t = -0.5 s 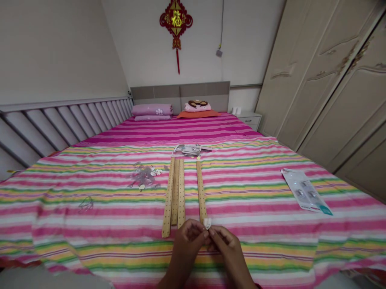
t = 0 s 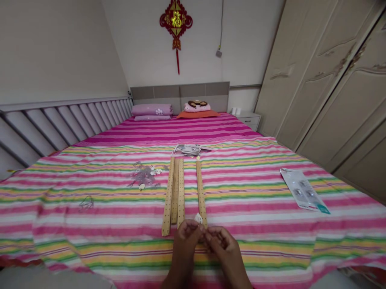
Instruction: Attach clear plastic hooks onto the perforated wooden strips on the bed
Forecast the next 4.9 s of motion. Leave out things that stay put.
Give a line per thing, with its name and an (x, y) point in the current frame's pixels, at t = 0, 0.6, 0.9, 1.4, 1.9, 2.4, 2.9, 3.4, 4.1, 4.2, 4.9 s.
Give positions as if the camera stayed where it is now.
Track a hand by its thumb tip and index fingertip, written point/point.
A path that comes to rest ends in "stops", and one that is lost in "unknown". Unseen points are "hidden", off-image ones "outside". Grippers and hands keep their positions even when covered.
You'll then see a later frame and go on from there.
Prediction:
adhesive hook with white square backing: (199, 219) (199, 221) (200, 219) (198, 219) (199, 214) (203, 214) (204, 221) stops
left hand: (205, 225)/(198, 226) (204, 222)/(202, 227) (205, 223)/(202, 223) (204, 223)/(201, 222) (205, 221)/(206, 217) (202, 219)/(203, 218) (202, 218)/(203, 219) (203, 221)/(201, 223) (203, 222)/(201, 224) (203, 221)/(201, 224) (204, 215)/(201, 212)
right hand: (207, 233)/(207, 233) (204, 229)/(200, 223) (207, 225)/(203, 223) (207, 225)/(200, 221) (206, 222)/(204, 216) (209, 216)/(207, 216) (205, 217)/(204, 216) (203, 214)/(204, 212) (202, 214)/(203, 213) (203, 214)/(203, 212) (210, 223)/(209, 227)

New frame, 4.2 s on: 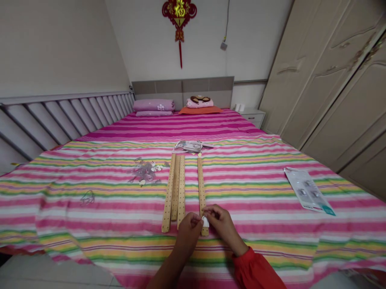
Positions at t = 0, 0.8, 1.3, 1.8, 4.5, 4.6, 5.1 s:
adhesive hook with white square backing: hidden hidden hidden hidden (164, 195) (178, 200) (203, 216)
left hand: (204, 219)/(202, 222) (205, 213)/(201, 210) (204, 214)/(203, 210) (202, 216)/(202, 212) (165, 201)/(163, 200) (178, 206)/(176, 205) (203, 215)/(200, 217)
right hand: (203, 212)/(204, 210) (211, 222)/(209, 226) (207, 214)/(208, 219) (206, 212)/(208, 218) (205, 207)/(202, 210) (204, 208)/(202, 209) (204, 218)/(205, 215)

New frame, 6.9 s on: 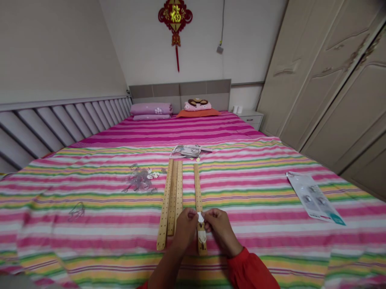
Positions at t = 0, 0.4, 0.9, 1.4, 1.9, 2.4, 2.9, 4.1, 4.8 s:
adhesive hook with white square backing: hidden hidden hidden hidden hidden hidden (158, 183) (200, 217) (200, 207)
left hand: (197, 214)/(198, 216) (196, 215)/(197, 216) (197, 214)/(197, 214) (196, 215)/(199, 210) (149, 175)/(152, 175) (150, 174)/(152, 175) (155, 183)/(153, 182) (201, 220)/(202, 218) (199, 205)/(199, 204)

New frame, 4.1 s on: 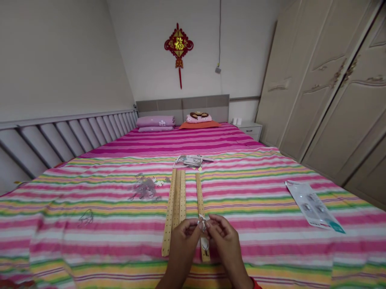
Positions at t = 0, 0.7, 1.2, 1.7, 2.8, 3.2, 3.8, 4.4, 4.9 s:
adhesive hook with white square backing: (203, 221) (203, 212) stops
left hand: (203, 223)/(205, 222) (202, 210)/(202, 210) (200, 207)/(199, 209) (199, 209)/(199, 210) (199, 211)/(199, 209) (200, 212)/(202, 209) (166, 188)/(170, 187) (161, 186)/(161, 185) (159, 184)/(160, 184)
right hand: (207, 223)/(208, 218) (206, 209)/(206, 212) (203, 205)/(205, 207) (203, 205)/(205, 209) (203, 206)/(206, 211) stops

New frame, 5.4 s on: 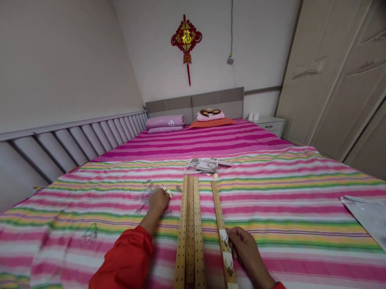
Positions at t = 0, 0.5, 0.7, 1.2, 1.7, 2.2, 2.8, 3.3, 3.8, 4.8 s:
adhesive hook with white square backing: hidden hidden hidden (167, 191) (198, 227) (226, 244) (227, 229) (220, 216) stops
left hand: (166, 192)/(166, 195) (170, 198)/(172, 192) (170, 197)/(170, 194) (170, 193)/(170, 187) (197, 224)/(203, 226) (220, 243)/(213, 256) (228, 221)/(225, 238) (219, 214)/(218, 217) (217, 216)/(217, 218) (217, 217)/(216, 215)
right hand: (225, 227)/(231, 239) (226, 227)/(230, 239) (225, 226)/(230, 238) (226, 227)/(231, 239) (231, 229)/(233, 237) (229, 249)/(224, 241) (230, 228)/(230, 231) (222, 214)/(226, 219) stops

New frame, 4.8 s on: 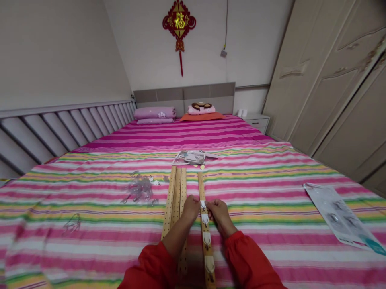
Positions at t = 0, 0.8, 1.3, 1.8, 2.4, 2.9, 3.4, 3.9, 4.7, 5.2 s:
adhesive hook with white square backing: hidden hidden hidden (181, 190) (196, 195) (207, 199) (203, 191) (202, 192) (203, 193) (202, 195)
left hand: (201, 204)/(200, 202) (161, 185)/(164, 183) (157, 184)/(161, 185) (180, 188)/(179, 187) (209, 224)/(216, 231) (202, 195)/(202, 197) (203, 189)/(200, 190) (201, 191)/(200, 192) unknown
right hand: (205, 200)/(209, 206) (208, 199)/(210, 210) (208, 199)/(210, 209) (209, 198)/(210, 206) (204, 206)/(204, 208) (209, 195)/(209, 195) (204, 188)/(205, 187) stops

